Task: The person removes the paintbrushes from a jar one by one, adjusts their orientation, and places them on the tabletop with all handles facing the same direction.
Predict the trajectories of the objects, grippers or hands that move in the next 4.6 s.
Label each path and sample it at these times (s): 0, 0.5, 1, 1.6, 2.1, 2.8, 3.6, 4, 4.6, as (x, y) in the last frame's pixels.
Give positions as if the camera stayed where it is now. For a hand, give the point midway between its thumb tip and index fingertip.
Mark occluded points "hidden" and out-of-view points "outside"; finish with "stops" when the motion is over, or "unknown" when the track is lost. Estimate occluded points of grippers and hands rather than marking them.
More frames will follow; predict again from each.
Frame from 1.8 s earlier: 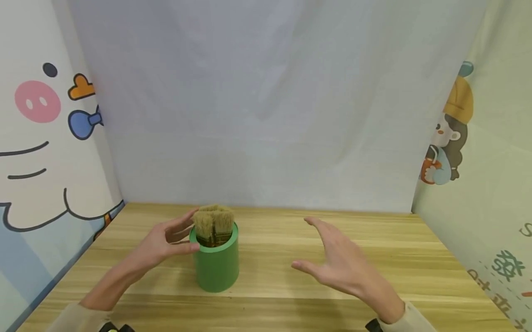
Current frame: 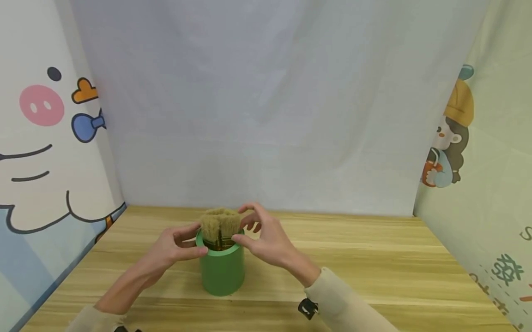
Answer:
wide yellow-handled paintbrush: (229, 231) (229, 232) (228, 232) (229, 227) (231, 220) (252, 200) (275, 234) (273, 248) (271, 260)
right hand: (234, 222) (229, 221) (228, 221) (229, 212) (234, 192) (256, 172) (273, 203) (271, 216) (269, 226)

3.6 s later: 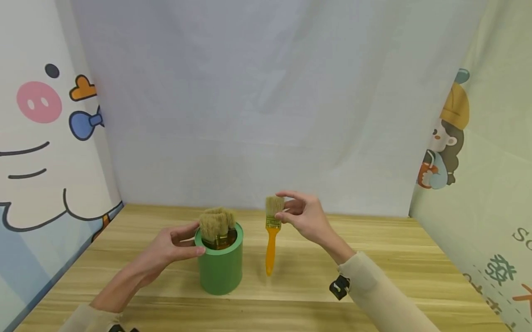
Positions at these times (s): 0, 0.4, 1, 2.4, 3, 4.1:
wide yellow-handled paintbrush: (273, 233) (271, 248) (268, 259) (265, 273) stops
right hand: (271, 203) (269, 215) (267, 226) (264, 242) (265, 242) (269, 233)

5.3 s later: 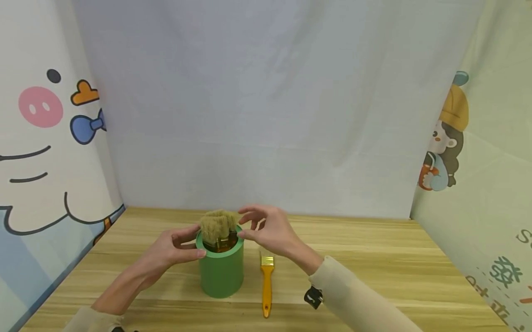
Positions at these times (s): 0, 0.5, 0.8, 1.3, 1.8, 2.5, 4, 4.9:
narrow yellow-handled paintbrush: (232, 227) (232, 227) (232, 226) (231, 226) (231, 226) (232, 221) (272, 218) (289, 264)
right hand: (235, 220) (229, 219) (227, 218) (226, 219) (225, 217) (229, 198) (273, 191) (284, 231)

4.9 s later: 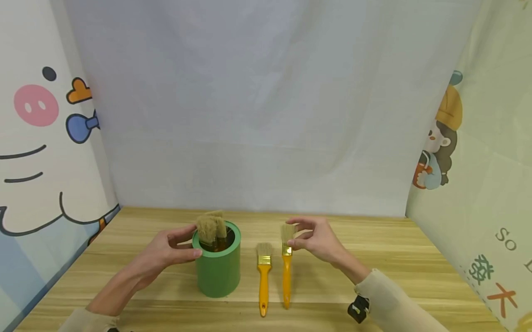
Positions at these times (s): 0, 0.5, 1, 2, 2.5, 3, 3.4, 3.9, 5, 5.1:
narrow yellow-handled paintbrush: (287, 262) (288, 268) (287, 273) (286, 277) stops
right hand: (282, 230) (283, 235) (282, 241) (280, 246) (280, 247) (281, 247) (281, 247) (281, 246) (275, 242) (272, 240)

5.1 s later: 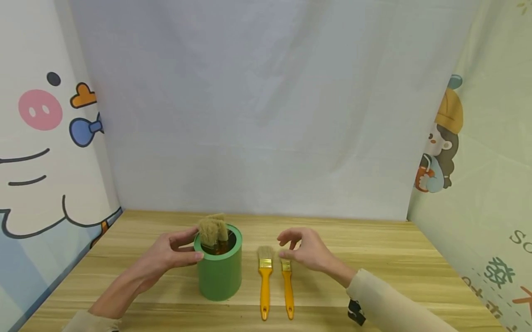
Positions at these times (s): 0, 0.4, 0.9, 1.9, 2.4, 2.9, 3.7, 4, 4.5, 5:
narrow yellow-handled paintbrush: (223, 237) (223, 237) (223, 237) (223, 236) (223, 235) (227, 231) (231, 220) (233, 210) (251, 207) (275, 231)
right hand: (273, 243) (256, 233) (229, 228) (221, 226) (220, 226) (225, 215) (228, 194) (233, 184) (249, 180) (272, 203)

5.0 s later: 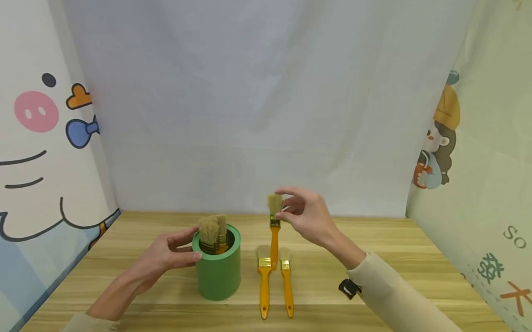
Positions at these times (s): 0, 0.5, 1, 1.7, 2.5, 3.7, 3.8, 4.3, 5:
narrow yellow-handled paintbrush: (274, 231) (298, 246) (307, 260) (307, 272) (307, 278) stops
right hand: (271, 202) (293, 215) (302, 227) (300, 240) (298, 246) (298, 247) (298, 248) (298, 248) (290, 235)

